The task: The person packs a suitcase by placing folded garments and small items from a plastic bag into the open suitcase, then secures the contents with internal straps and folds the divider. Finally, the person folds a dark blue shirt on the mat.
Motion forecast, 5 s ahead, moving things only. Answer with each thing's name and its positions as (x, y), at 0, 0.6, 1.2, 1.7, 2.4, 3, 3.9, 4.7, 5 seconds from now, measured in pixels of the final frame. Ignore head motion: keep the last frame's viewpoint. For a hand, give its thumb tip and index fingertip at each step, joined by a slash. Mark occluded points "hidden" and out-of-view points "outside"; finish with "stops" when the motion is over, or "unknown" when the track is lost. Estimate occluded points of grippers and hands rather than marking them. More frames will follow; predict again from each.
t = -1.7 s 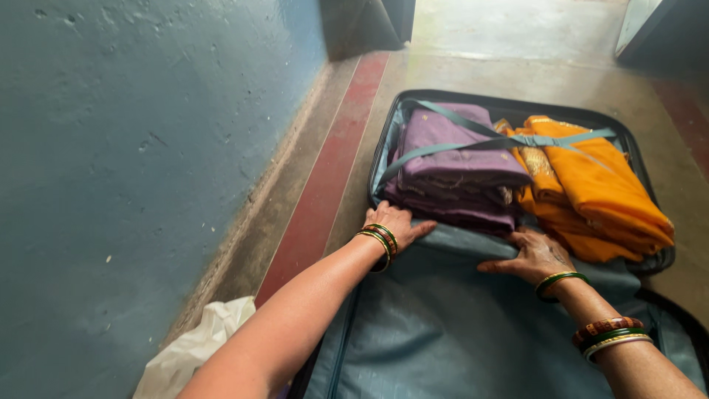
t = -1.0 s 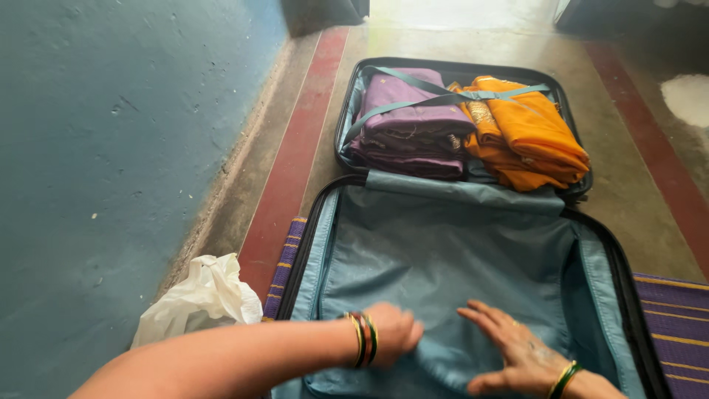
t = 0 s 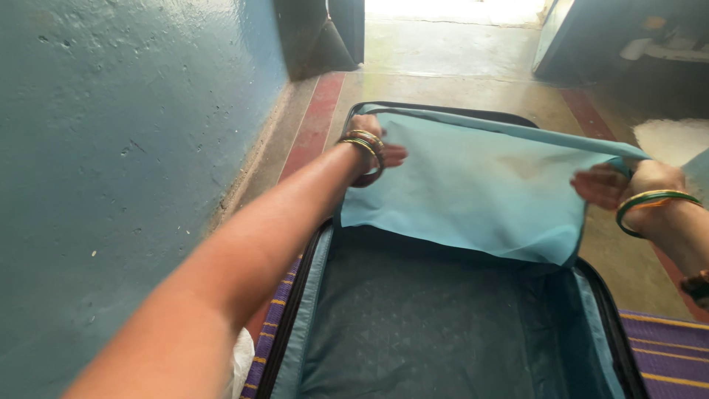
black suitcase with light blue lining: (449, 294) (449, 294) (449, 294) (449, 294) (449, 294) (449, 294) (449, 266) (440, 212) (447, 234)
light blue fabric divider flap: (471, 186) (462, 180) (460, 177) (463, 173) (465, 177) (479, 191) stops
left hand: (370, 115)/(383, 133) (384, 130)/(345, 122) (403, 205)/(391, 150) (360, 163)/(339, 175) (357, 182)/(337, 167) outside outside (403, 307)/(399, 302) (481, 369)/(503, 351)
right hand: (633, 157)/(607, 168) (561, 161)/(590, 156) (519, 240)/(527, 176) (564, 200)/(597, 195) (568, 216)/(601, 194) outside outside (544, 357)/(528, 329) outside

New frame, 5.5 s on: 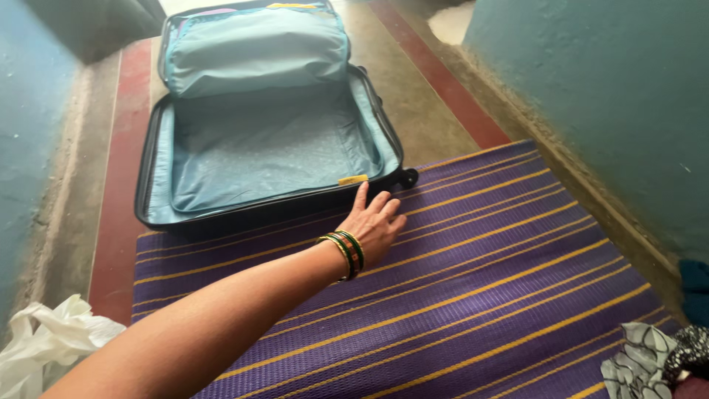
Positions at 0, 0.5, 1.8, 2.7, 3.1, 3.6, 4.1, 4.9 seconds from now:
dark blue shirt: (696, 290) (657, 278) (370, 270) (360, 275) (375, 270) (367, 298) (358, 293) (391, 315)
left hand: (387, 232)/(400, 215) (408, 248)/(420, 215) (295, 303)/(302, 290) (267, 299)/(288, 263) (274, 275)/(274, 264) (252, 293)/(259, 277) (240, 318)/(243, 298) (249, 318)/(252, 265)
right hand: (621, 274)/(641, 263) (630, 229)/(648, 227) (358, 322)/(365, 308) (379, 320)/(382, 268) (438, 262)/(432, 251) (433, 313)/(424, 277) (395, 320)/(382, 297) (501, 250)/(491, 222)

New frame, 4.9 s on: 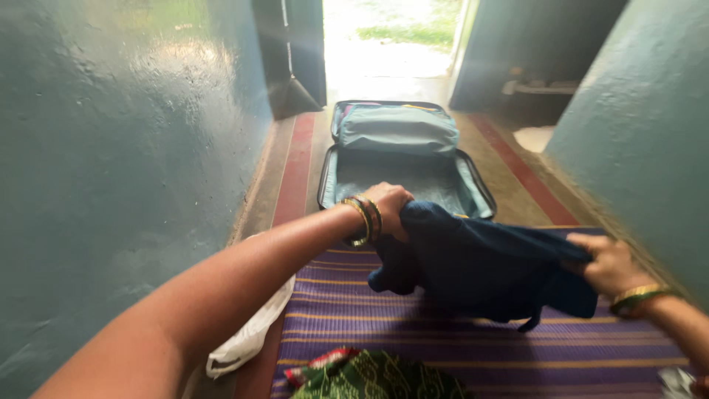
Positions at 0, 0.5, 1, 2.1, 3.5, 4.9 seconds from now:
dark blue shirt: (482, 266) (495, 253) (460, 238) (443, 305) (449, 310) (455, 305)
left hand: (405, 239)/(409, 215) (392, 172)/(400, 162) (383, 186)/(393, 173) (400, 364)/(381, 348) (376, 345)/(350, 295) (384, 333)/(376, 330)
right hand: (560, 258)/(555, 240) (602, 199)/(598, 183) (561, 199)/(543, 189) (497, 375)/(502, 367) (502, 383)/(490, 366) (543, 395)/(513, 362)

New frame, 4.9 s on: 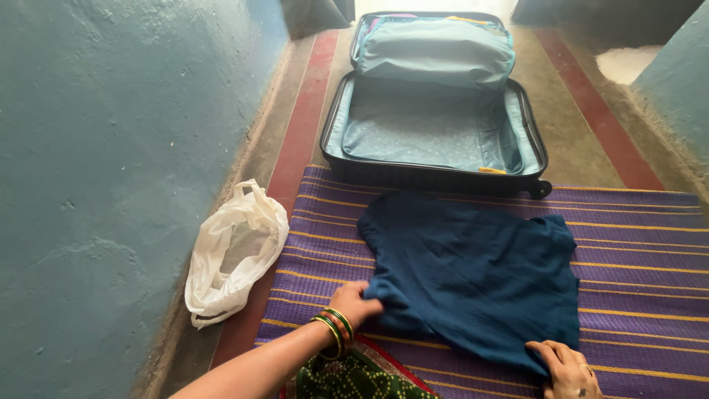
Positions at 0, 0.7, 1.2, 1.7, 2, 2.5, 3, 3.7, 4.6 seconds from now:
dark blue shirt: (471, 277) (466, 272) (464, 308) (458, 297) (457, 294) (449, 297) (440, 308) (461, 270) (454, 287)
left hand: (381, 305)/(376, 297) (361, 253)/(366, 265) (343, 352)/(333, 353) (382, 232)/(377, 214) (407, 221)/(423, 199) (385, 252)/(398, 236) (405, 257)/(384, 245) (385, 174)/(387, 166) (385, 296)/(372, 293)
right hand: (559, 384)/(531, 343) (568, 359)/(558, 349) (529, 385)/(528, 377) (554, 274)/(558, 263) (531, 289)/(524, 243) (566, 328)/(542, 302) (523, 319)/(521, 291) (573, 246)/(588, 238) (531, 387)/(527, 355)

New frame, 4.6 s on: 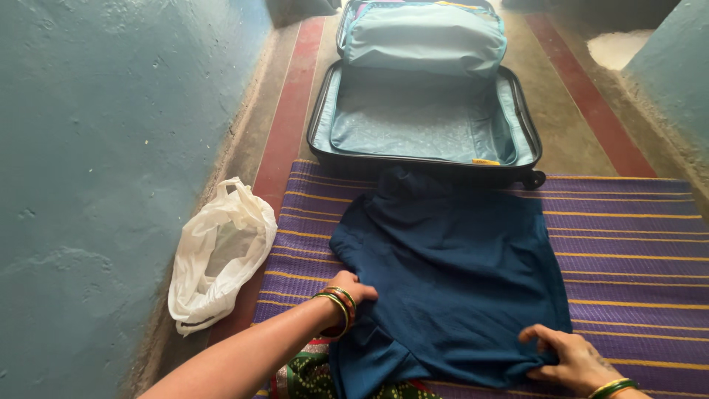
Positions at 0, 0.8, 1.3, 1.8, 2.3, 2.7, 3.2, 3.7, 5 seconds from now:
dark blue shirt: (449, 279) (444, 290) (459, 261) (456, 259) (437, 272) (431, 270) (437, 261) (426, 263) (412, 254)
left hand: (379, 290)/(365, 288) (358, 341)/(342, 317) (352, 225)/(358, 222) (358, 279)/(348, 270) (334, 293)/(321, 283) (363, 298)/(379, 287) (337, 234)/(326, 249) (339, 307)/(320, 289) (343, 215)/(337, 217)
right hand: (528, 378)/(523, 346) outside/(548, 392) (564, 311)/(572, 291) (534, 327)/(577, 324) (545, 323)/(581, 307) (440, 337)/(434, 303) (448, 319)/(455, 295) (464, 331)/(467, 313) (409, 229)/(415, 213)

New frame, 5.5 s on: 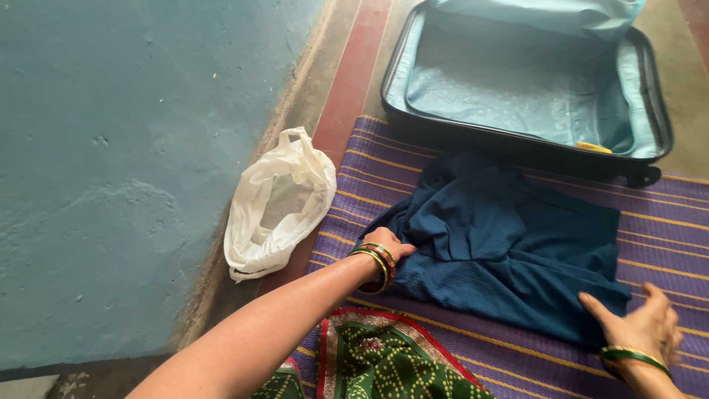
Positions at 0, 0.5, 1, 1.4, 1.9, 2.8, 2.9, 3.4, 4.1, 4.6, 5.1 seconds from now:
dark blue shirt: (498, 246) (489, 253) (490, 262) (490, 262) (486, 260) (497, 258) (496, 260) (492, 264) (471, 262) (475, 257) (492, 265)
left hand: (413, 249)/(398, 251) (392, 242)/(379, 244) (387, 271)/(377, 266) (390, 259)/(378, 256) (398, 273)/(375, 269) (388, 251)/(382, 255) (390, 268)/(378, 265) (398, 273)/(396, 251) (415, 291)/(423, 292) (396, 253)/(395, 256) (391, 259)/(382, 262)
right hand: (584, 304)/(655, 294) (577, 331)/(605, 351) (605, 338)/(646, 327) (585, 324)/(614, 313) (591, 336)/(618, 337) (639, 309)/(645, 314) (627, 330)/(639, 312) (595, 323)/(603, 301) (465, 230)/(474, 215) (512, 303)/(492, 303) (459, 323)/(473, 271)

